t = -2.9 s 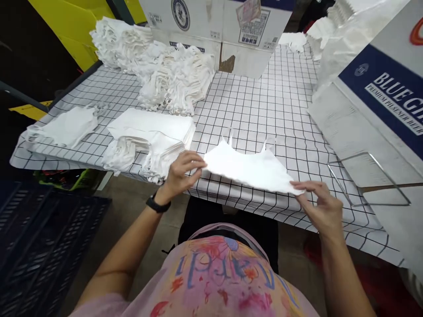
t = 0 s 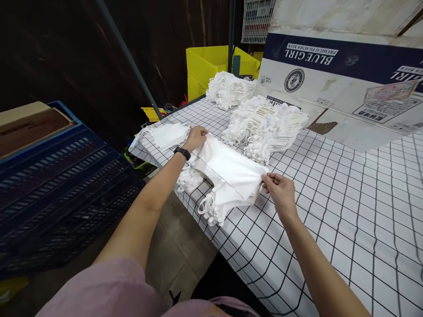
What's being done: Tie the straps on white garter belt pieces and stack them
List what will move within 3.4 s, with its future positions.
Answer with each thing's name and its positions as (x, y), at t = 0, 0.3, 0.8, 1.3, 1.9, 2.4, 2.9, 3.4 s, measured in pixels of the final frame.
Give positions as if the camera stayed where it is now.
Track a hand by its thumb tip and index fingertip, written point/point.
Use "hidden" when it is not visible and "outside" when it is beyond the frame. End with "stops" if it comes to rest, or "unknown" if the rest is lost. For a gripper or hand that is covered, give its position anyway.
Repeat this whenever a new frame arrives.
flat white strapped garment: (230, 169) (237, 164) (240, 164) (234, 168) hidden hidden hidden hidden
left hand: (204, 140)/(208, 136) (206, 141)/(210, 137) (209, 140)/(210, 137) (221, 152)/(222, 146) (241, 181)/(245, 172) (310, 209)/(313, 194) outside outside
right hand: (262, 174)/(262, 177) (267, 172)/(265, 176) (269, 172)/(272, 170) (248, 183)/(250, 170) (280, 231)/(281, 209) outside outside outside

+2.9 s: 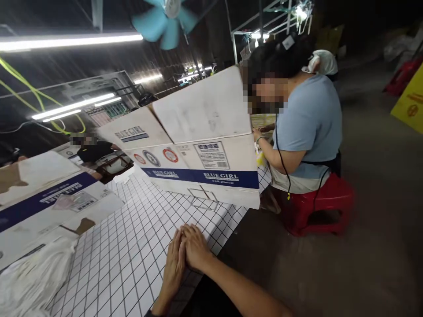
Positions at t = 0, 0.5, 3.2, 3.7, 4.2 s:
left hand: (182, 243)/(182, 227) (182, 241)/(178, 228) (262, 231)/(257, 204) (285, 215)/(275, 185) (289, 205)/(283, 180)
right hand: (179, 245)/(175, 231) (179, 250)/(176, 240) unknown

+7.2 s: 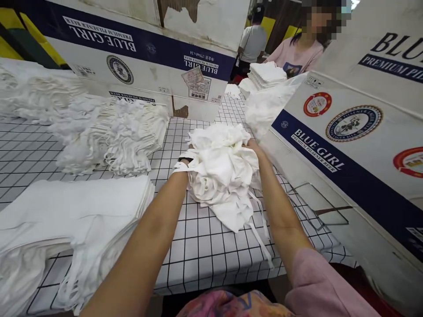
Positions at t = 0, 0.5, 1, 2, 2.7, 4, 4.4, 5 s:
loose bundle of white garments: hidden hidden (229, 169) (222, 152) (224, 155) (225, 144) stops

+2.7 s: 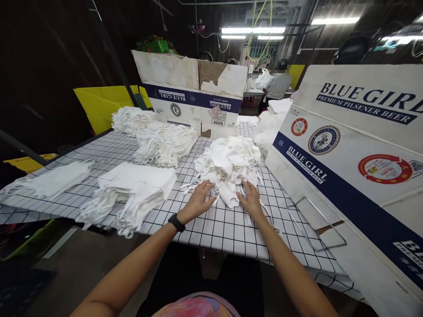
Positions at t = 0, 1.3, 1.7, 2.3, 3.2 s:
left hand: (216, 197)/(216, 185) (231, 182)/(226, 173) stops

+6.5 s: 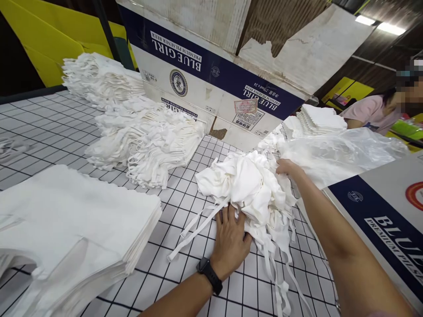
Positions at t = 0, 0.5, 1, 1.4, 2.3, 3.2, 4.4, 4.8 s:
loose bundle of white garments: (250, 187) (250, 187) (250, 187) (247, 186) (261, 220) (256, 200) (261, 202) (253, 195)
crumpled white garment: (281, 176) (278, 159) (276, 143) (277, 140) stops
white garment with long loose straps: hidden hidden hidden hidden hidden hidden (274, 223) (314, 245)
left hand: (245, 231)/(246, 215) (243, 231)/(246, 214) (245, 232)/(247, 211) (248, 232)/(248, 209) (235, 238)/(237, 230) (265, 226)/(266, 197) (242, 216)/(231, 179) (246, 226)/(233, 190)

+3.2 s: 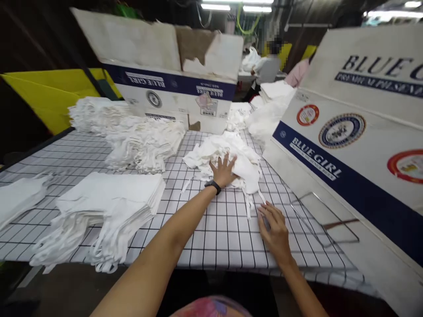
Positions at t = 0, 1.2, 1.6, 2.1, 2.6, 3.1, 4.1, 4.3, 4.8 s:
loose bundle of white garments: (226, 158) (226, 157) (220, 154) (226, 154) (225, 170) (225, 170) (224, 155) (227, 153) (229, 152)
white garment with long loose straps: hidden (242, 170) (252, 164) (284, 163) (232, 212) (220, 231) (216, 227) stops
left hand: (239, 175)/(235, 156) (219, 172)/(206, 151) (223, 176)/(210, 158) (234, 169)/(225, 155) (215, 213)/(216, 204) (218, 237)/(219, 230) (210, 230)/(216, 226) stops
right hand: (261, 215)/(256, 207) (247, 173)/(246, 164) (263, 159)/(261, 159) (297, 141)/(291, 143) (241, 200)/(233, 196) (243, 209)/(242, 199) (228, 180)/(223, 171) (224, 175)/(216, 170) (261, 180)/(267, 181)

